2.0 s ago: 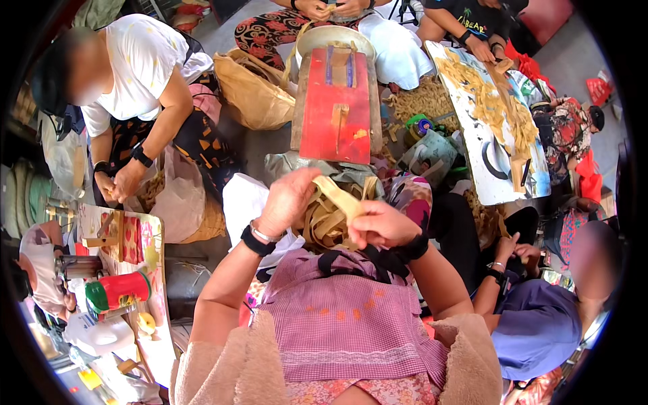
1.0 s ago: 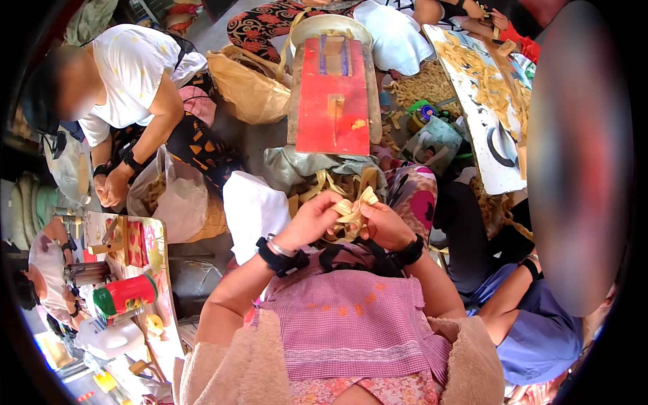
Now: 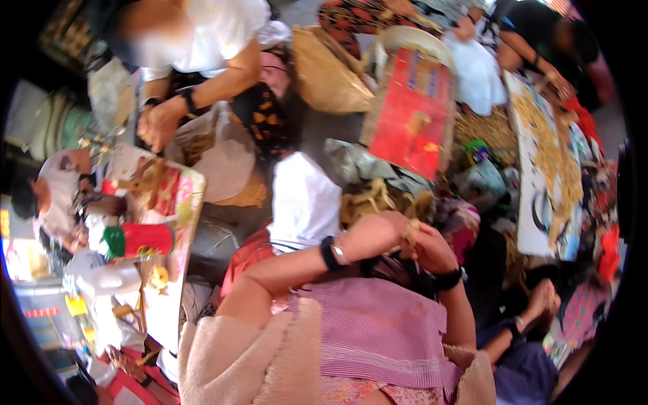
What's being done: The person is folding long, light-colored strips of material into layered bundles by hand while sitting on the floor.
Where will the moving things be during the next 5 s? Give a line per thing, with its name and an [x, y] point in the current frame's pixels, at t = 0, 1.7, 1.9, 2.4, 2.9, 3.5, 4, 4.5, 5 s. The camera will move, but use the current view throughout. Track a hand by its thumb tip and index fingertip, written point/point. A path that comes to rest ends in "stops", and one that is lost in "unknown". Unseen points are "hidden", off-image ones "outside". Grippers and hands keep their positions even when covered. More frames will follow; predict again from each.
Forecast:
long pale yellow strip: [411, 233] [414, 180] [427, 150] [402, 206] [410, 214] [405, 224] [401, 229] [403, 230] [406, 238]
left hand: [404, 235]/[401, 227] [394, 174]/[394, 170] [395, 142]/[400, 140] [380, 189]/[386, 178] [399, 219]/[403, 212] [396, 231]/[397, 230] [399, 228]/[397, 227] [397, 236]/[393, 233] [404, 237]/[396, 240]
right hand: [410, 233]/[400, 230] [430, 188]/[431, 189] [436, 160]/[438, 162] [417, 233]/[409, 235] [406, 228]/[406, 222] [416, 226]/[409, 217] [406, 234]/[401, 228] [408, 238]/[399, 238] [416, 239]/[407, 242]

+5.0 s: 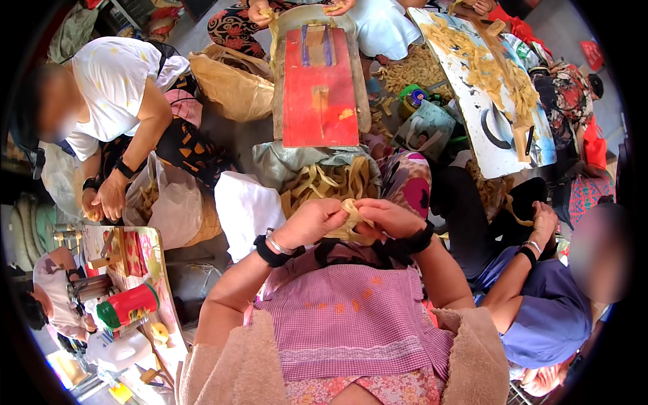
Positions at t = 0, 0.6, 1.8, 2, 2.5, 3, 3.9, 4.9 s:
long pale yellow strip: [350, 213] [346, 215] [330, 132] [344, 115] [399, 221] [438, 242] [444, 206] [469, 186]
left hand: [347, 213]/[342, 218] [332, 214]/[336, 205] [309, 137]/[311, 131] [302, 121]/[304, 116] [320, 171]/[325, 165] [312, 185]/[311, 180] [338, 198]/[344, 195] [332, 195]/[333, 192]
right hand: [361, 210]/[354, 216] [363, 209]/[360, 210] [347, 138]/[350, 136] [349, 121]/[355, 119] [527, 172]/[515, 163] [593, 191]/[584, 186] unknown

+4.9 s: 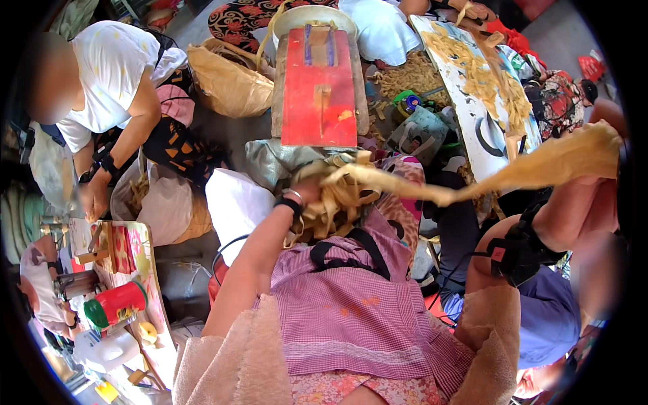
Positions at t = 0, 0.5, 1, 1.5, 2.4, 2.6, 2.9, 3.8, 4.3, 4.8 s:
long pale yellow strip: [476, 188] [341, 163] [324, 198] [331, 205] [335, 209] [332, 204] [336, 216] [334, 201] [330, 207] [332, 141]
left hand: [325, 196]/[326, 193] [311, 197]/[312, 186] [285, 189]/[297, 178] [319, 200]/[325, 206] [333, 210]/[329, 203] [329, 208]/[325, 200] [337, 221]/[330, 219] [317, 201]/[319, 205] [326, 199]/[321, 201] [308, 145]/[309, 140]

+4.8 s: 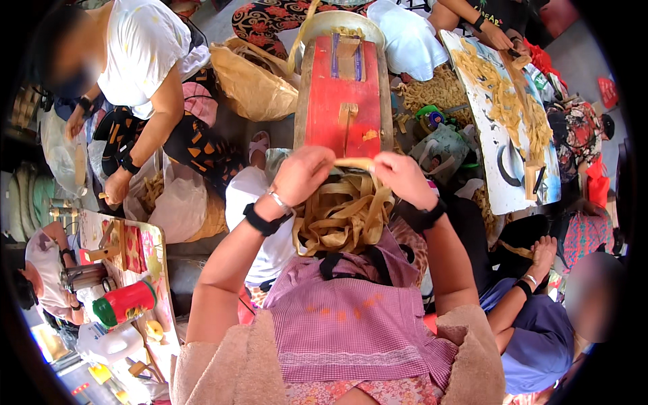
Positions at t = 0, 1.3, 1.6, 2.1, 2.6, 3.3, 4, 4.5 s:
long pale yellow strip: [354, 163] [357, 209] [358, 224] [354, 220] [352, 223] [353, 231] [375, 141] [362, 218]
left hand: [330, 166]/[331, 161] [339, 221]/[349, 210] [349, 225]/[354, 216] [346, 221]/[344, 212] [338, 225]/[329, 231] [340, 233]/[336, 231] [318, 159]/[318, 154] [338, 218]/[354, 203]
right hand: [374, 169]/[376, 170] [356, 223]/[349, 213] [367, 216]/[356, 216] [359, 228]/[352, 220] [373, 226]/[372, 232] [370, 229]/[370, 231] [380, 151]/[387, 159] [350, 232]/[355, 229]

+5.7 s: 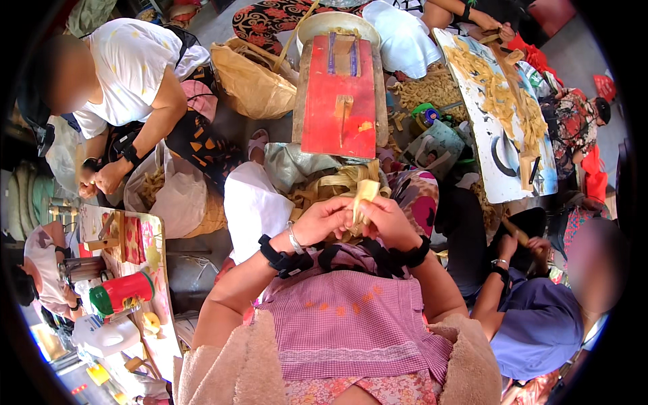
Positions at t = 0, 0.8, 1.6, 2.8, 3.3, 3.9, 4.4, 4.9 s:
long pale yellow strip: [363, 199] [357, 208] [351, 214] [353, 221] [362, 130] [364, 202] [353, 199] [349, 214]
left hand: [347, 213]/[356, 205] [347, 220]/[348, 215] [343, 210]/[340, 201] [338, 222]/[333, 220] [326, 137]/[323, 133] [338, 215]/[345, 211] [343, 215]/[354, 209] [345, 222]/[348, 212]
right hand: [363, 205]/[353, 207] [366, 205]/[358, 196] [358, 219]/[347, 216] [371, 216]/[371, 220] [371, 135]/[376, 136] [389, 216]/[372, 213] [351, 217]/[344, 220] [354, 217]/[347, 215]

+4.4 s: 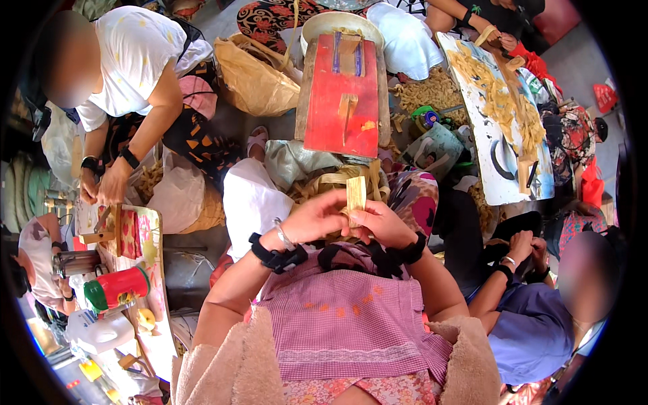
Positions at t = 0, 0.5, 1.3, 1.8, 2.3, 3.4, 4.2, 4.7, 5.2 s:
long pale yellow strip: [355, 197] [351, 213] [352, 225] [351, 211] [346, 229] [340, 227] [339, 227] [346, 232] [345, 211]
left hand: [345, 213]/[356, 208] [347, 220]/[350, 211] [347, 213]/[341, 211] [327, 208]/[328, 221] [340, 224]/[336, 224] [338, 235]/[335, 225] [324, 213]/[333, 218] [328, 235]/[323, 231] [325, 216]/[333, 208]
right hand: [353, 215]/[345, 218] [355, 216]/[348, 213] [363, 220]/[344, 221] [377, 213]/[371, 218] [360, 229]/[358, 226] [350, 229]/[349, 216] [360, 228]/[360, 228] [368, 230]/[370, 228] [369, 211]/[371, 209]

